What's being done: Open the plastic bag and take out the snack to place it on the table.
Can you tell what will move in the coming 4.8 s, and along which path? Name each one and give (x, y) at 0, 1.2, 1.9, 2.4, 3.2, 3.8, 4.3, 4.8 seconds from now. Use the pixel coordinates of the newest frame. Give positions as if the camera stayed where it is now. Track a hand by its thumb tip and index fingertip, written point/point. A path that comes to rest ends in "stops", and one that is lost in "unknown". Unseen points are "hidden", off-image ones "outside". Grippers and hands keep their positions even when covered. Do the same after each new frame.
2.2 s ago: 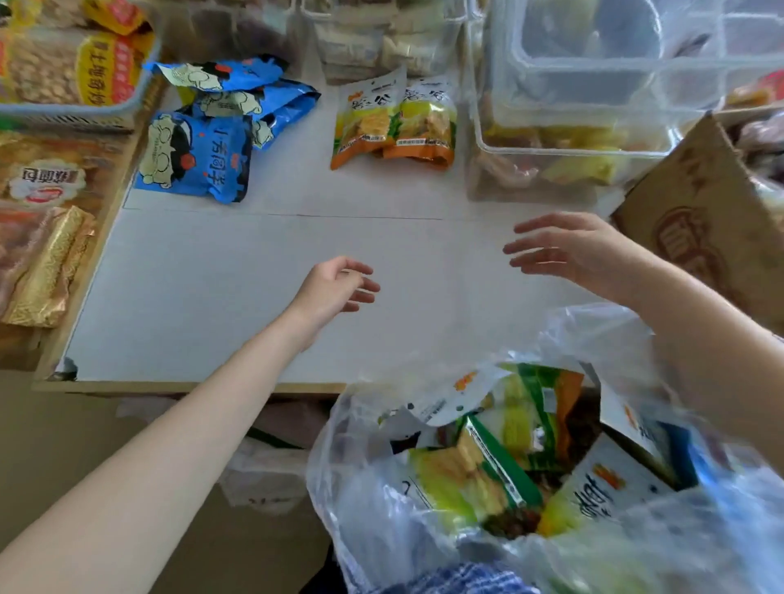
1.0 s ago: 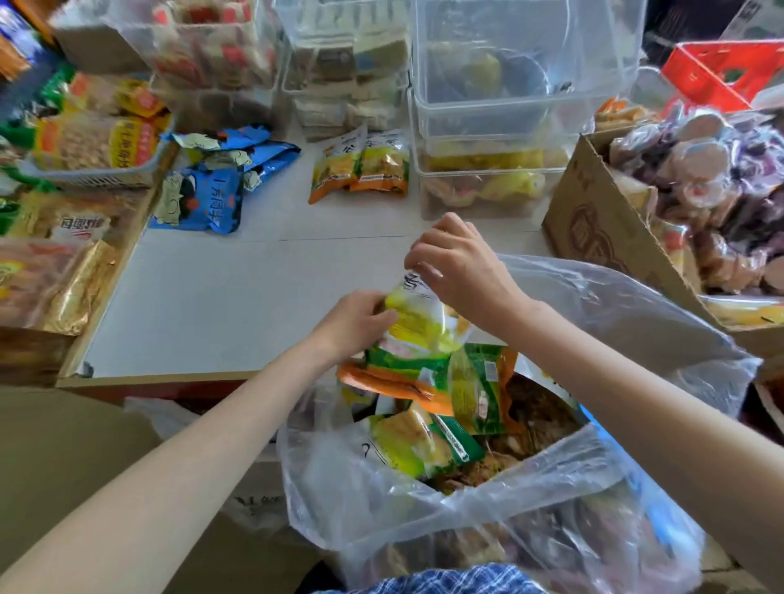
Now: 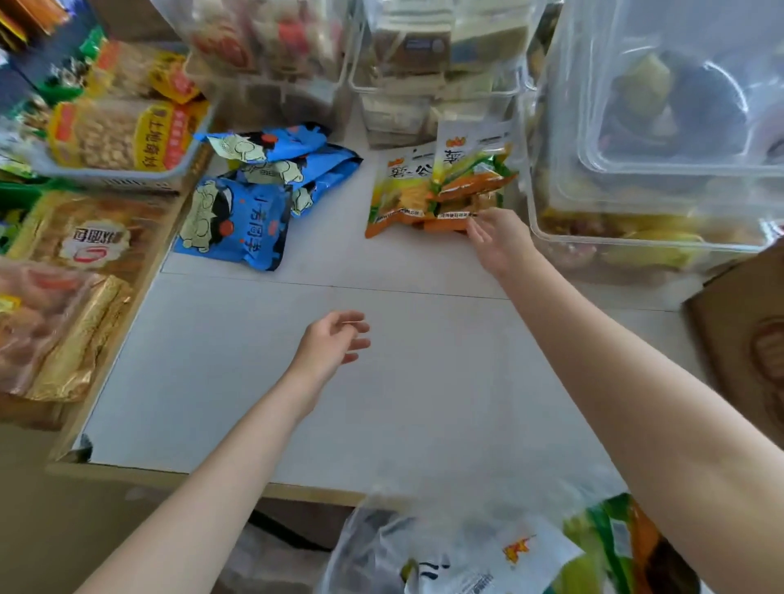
large clear plastic bag: (502, 551) outside (546, 530) (546, 530) (546, 530) outside outside outside
white, yellow and orange snack pouch: hidden outside (707, 485) (427, 278) (440, 168) (420, 183) stops
white, yellow and orange snack pouch: outside outside outside hidden hidden (483, 588) (496, 524) (397, 351)
left hand: (348, 327)/(365, 316) (532, 539)/(541, 486) (647, 508)/(600, 428) (381, 300)/(390, 291) (314, 347)/(327, 334) outside/(517, 547) (455, 571)/(466, 540) (390, 359)/(395, 353)
right hand: (479, 225)/(482, 216) outside outside (475, 337)/(468, 320) (442, 200)/(457, 189) outside/(617, 585) (596, 459)/(617, 479) (451, 541)/(448, 401)

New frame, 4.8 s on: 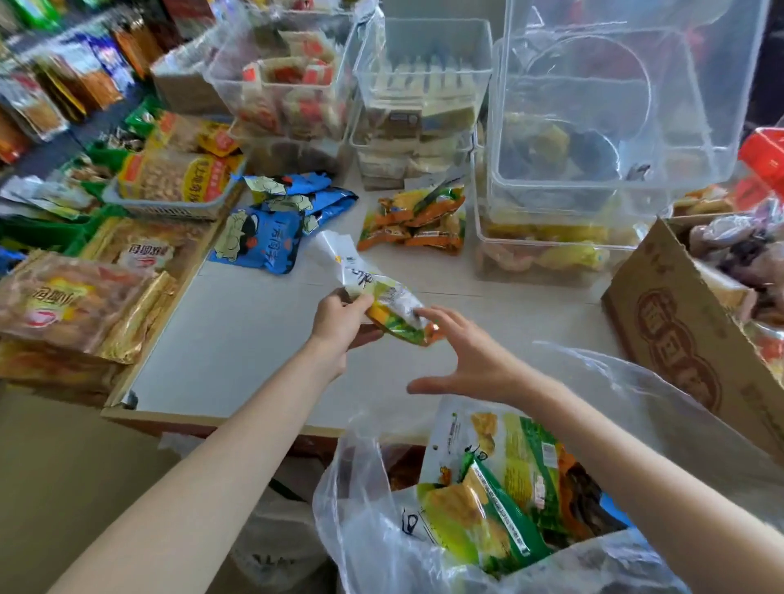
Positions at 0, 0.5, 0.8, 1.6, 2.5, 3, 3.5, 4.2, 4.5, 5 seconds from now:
large clear plastic bag: (527, 502) (527, 502) (527, 502) (561, 539) (543, 546) (456, 492) (434, 480) (507, 508) (558, 556) (551, 565)
white, yellow and orange snack pouch: (377, 291) (428, 177) (435, 184) (392, 197) stops
white, yellow and green snack pouch: (472, 521) hidden hidden (471, 520) (460, 292) (379, 220) (352, 172) (432, 187) stops
white, yellow and orange snack pouch: (502, 456) (502, 456) (502, 456) (502, 456) (502, 456) (502, 456) (502, 456) (502, 456) (501, 472) (498, 457)
left hand: (372, 292)/(375, 288) (335, 286)/(343, 283) (326, 304)/(335, 299) (424, 491)/(422, 448) (383, 441)/(366, 391) (348, 392)/(380, 375) (354, 368)/(374, 361) (368, 356)/(375, 350) (380, 414)/(387, 379) (373, 419)/(391, 382)
right hand: (407, 389)/(409, 316) (436, 177)/(445, 189) (442, 196)/(442, 197) (535, 497)/(463, 463) (513, 332)/(516, 301) (388, 228)/(393, 222) (367, 176)/(368, 172) (446, 247)/(452, 228) (477, 437)/(448, 431) (485, 400)/(483, 400)

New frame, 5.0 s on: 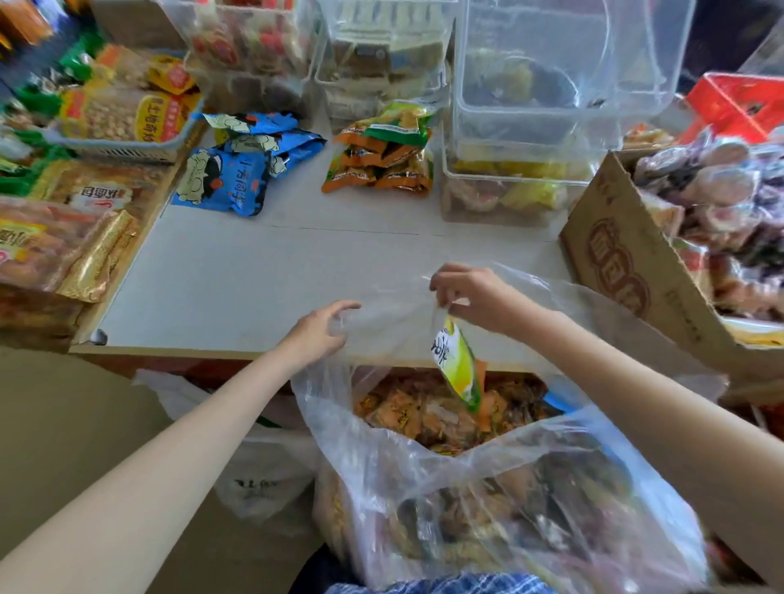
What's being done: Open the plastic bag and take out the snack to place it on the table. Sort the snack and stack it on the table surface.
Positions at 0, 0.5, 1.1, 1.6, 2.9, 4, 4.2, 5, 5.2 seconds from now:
large clear plastic bag: (502, 447) (463, 421) (463, 421) (463, 421) (504, 442) (486, 441) (492, 450) (492, 448) (497, 446)
white, yellow and orange snack pouch: (458, 361) (432, 204) (328, 144) (387, 90) (409, 109) stops
small clear packet of orange crackers: hidden hidden hidden hidden (447, 413) (525, 246) stops
small clear packet of orange crackers: hidden hidden hidden hidden (399, 411) (399, 411) (399, 411) (448, 374) (522, 270)
left hand: (344, 333)/(361, 301) (394, 257)/(395, 226) (322, 174)/(324, 173) (307, 164)/(313, 155) (334, 384)/(362, 334) (346, 325)/(376, 304) (357, 344)/(370, 316) (353, 331)/(360, 302) (360, 330)/(368, 302)
right hand: (446, 308)/(444, 306) (454, 124)/(448, 131) (348, 180)/(369, 152) (413, 95)/(422, 88) (450, 438)/(433, 400) (518, 266)/(520, 258) (506, 291)/(494, 276) (461, 376)/(461, 359) (515, 282)/(523, 285)

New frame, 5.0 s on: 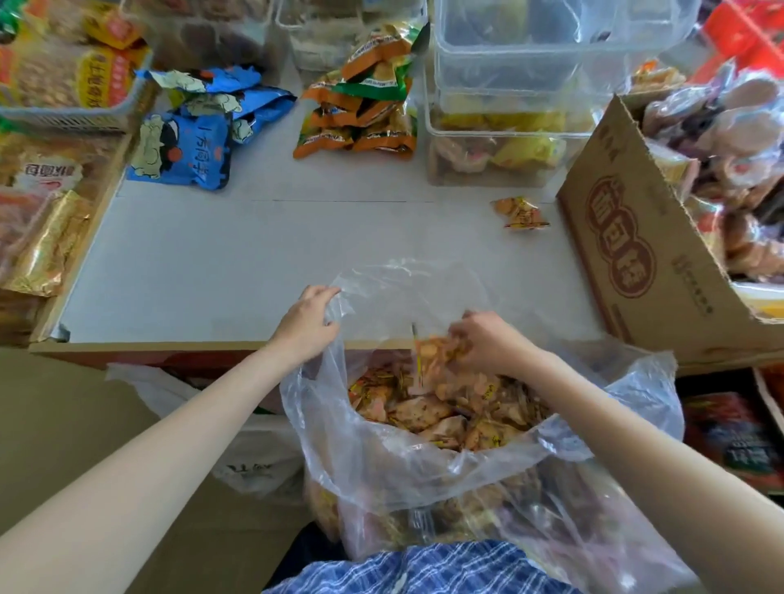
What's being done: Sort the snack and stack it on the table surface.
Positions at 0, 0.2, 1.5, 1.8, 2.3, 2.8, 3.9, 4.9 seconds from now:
large clear plastic bag: (484, 435) (489, 438) (486, 445) (489, 451) (484, 442) (494, 446) (491, 446) (495, 439)
small clear packet of orange crackers: (435, 361) (515, 241) (501, 257) stops
small clear packet of orange crackers: hidden (451, 375) (495, 236) (525, 249) (521, 258) stops
small clear packet of orange crackers: hidden hidden (426, 376) (426, 376) (409, 387) (463, 284) (442, 239) (442, 239)
left hand: (330, 317)/(338, 284) (338, 316)/(346, 283) (338, 318)/(361, 290) (340, 320)/(363, 294) (309, 329)/(331, 298) (337, 323)/(357, 295) (339, 318)/(363, 289) (334, 322)/(357, 294)
right hand: (450, 359)/(450, 340) (508, 254)/(516, 256) (512, 248)/(518, 242) (523, 267)/(553, 243) (420, 404)/(387, 378) (504, 267)/(494, 261) (496, 260)/(487, 249) (509, 250)/(499, 239)

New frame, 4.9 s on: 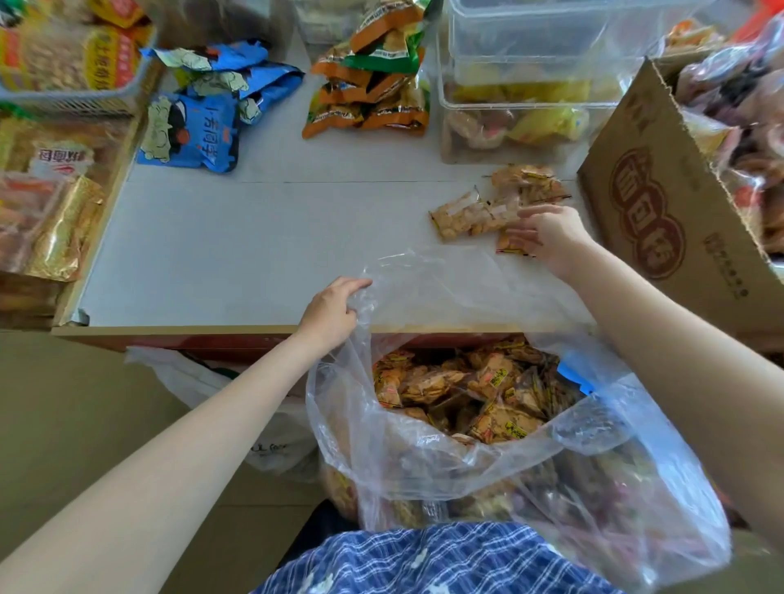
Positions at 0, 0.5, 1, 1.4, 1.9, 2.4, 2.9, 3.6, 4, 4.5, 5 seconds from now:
large clear plastic bag: (508, 423) (502, 428) (507, 429) (503, 431) (504, 429) (503, 430) (505, 425) (506, 432) (466, 410) (481, 390) (493, 401)
small clear packet of orange crackers: (457, 217) (457, 217) (457, 217) (457, 217) (457, 217) (457, 217) (457, 217) (457, 217) (457, 217) (458, 213) (533, 205)
small clear packet of orange crackers: (494, 217) (494, 217) (494, 217) (494, 217) (494, 217) (494, 217) (494, 217) (494, 217) (494, 217) (505, 209) (558, 199)
small clear packet of orange crackers: (431, 383) (428, 382) (515, 212) (546, 230) (535, 243) (535, 243) (535, 243) (535, 243) (535, 243) (535, 243) hidden
small clear packet of orange crackers: hidden hidden (494, 377) (494, 377) (491, 385) (553, 217) (564, 232) stops
brown wrapped cube snack: hidden hidden hidden hidden hidden hidden (439, 387) (455, 304) (389, 211) (372, 197) (372, 197)
left hand: (345, 306)/(368, 277) (348, 320)/(372, 290) (342, 313)/(368, 283) (356, 319)/(381, 291) (348, 323)/(373, 293) (345, 320)/(373, 291) (336, 329)/(359, 300) (329, 315)/(352, 288) (322, 311)/(346, 286) (331, 299)/(354, 280) (341, 303)/(364, 280)
right hand: (526, 230)/(516, 218) (444, 384)/(426, 344) (533, 210)/(527, 217) (567, 239)/(566, 214) (484, 372)/(473, 372) (578, 216)/(598, 212) (439, 395)/(430, 369) (437, 324)/(447, 283) (384, 221)/(404, 201) (464, 223)/(444, 215) (535, 227)/(521, 205)

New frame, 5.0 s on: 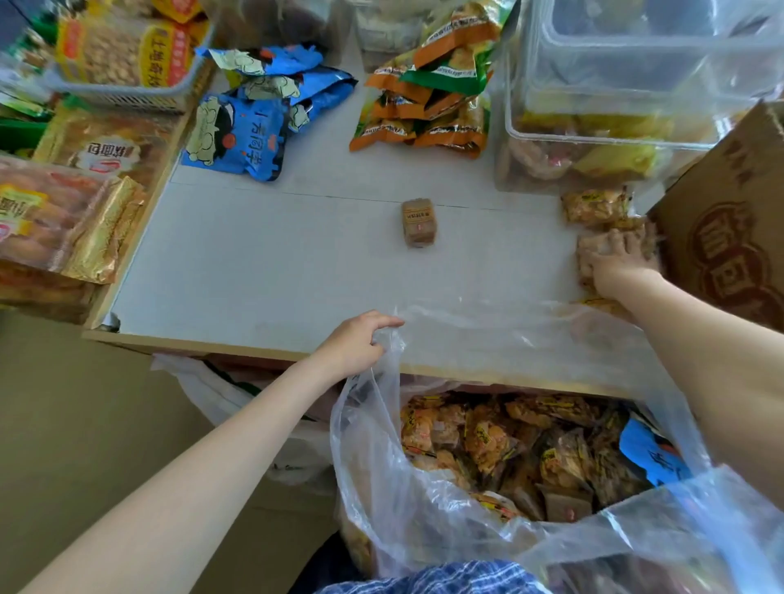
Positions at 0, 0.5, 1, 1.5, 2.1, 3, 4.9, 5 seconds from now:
large clear plastic bag: (539, 478) (552, 502) (541, 509) (545, 510) (545, 513) (540, 509) (500, 503) (512, 517)
small clear packet of orange crackers: (603, 255) (582, 261) (567, 258) stops
small clear packet of orange crackers: (489, 441) (489, 441) (478, 450) (616, 257) (598, 272) stops
small clear packet of orange crackers: hidden (558, 424) (558, 424) (558, 424) (541, 415) (629, 226) stops
left hand: (377, 342)/(404, 317) (380, 347)/(406, 321) (365, 366)/(393, 336) (370, 363)/(398, 333) (377, 377)/(405, 348) (372, 374)/(399, 347) (335, 358)/(364, 332) (342, 358)/(371, 331)
right hand: (598, 275)/(582, 246) (617, 301)/(593, 277) (503, 447)/(485, 442) (642, 283)/(639, 254) (564, 465)/(541, 441) (518, 415)/(506, 396) (452, 235)/(457, 228) (470, 255)/(465, 247)

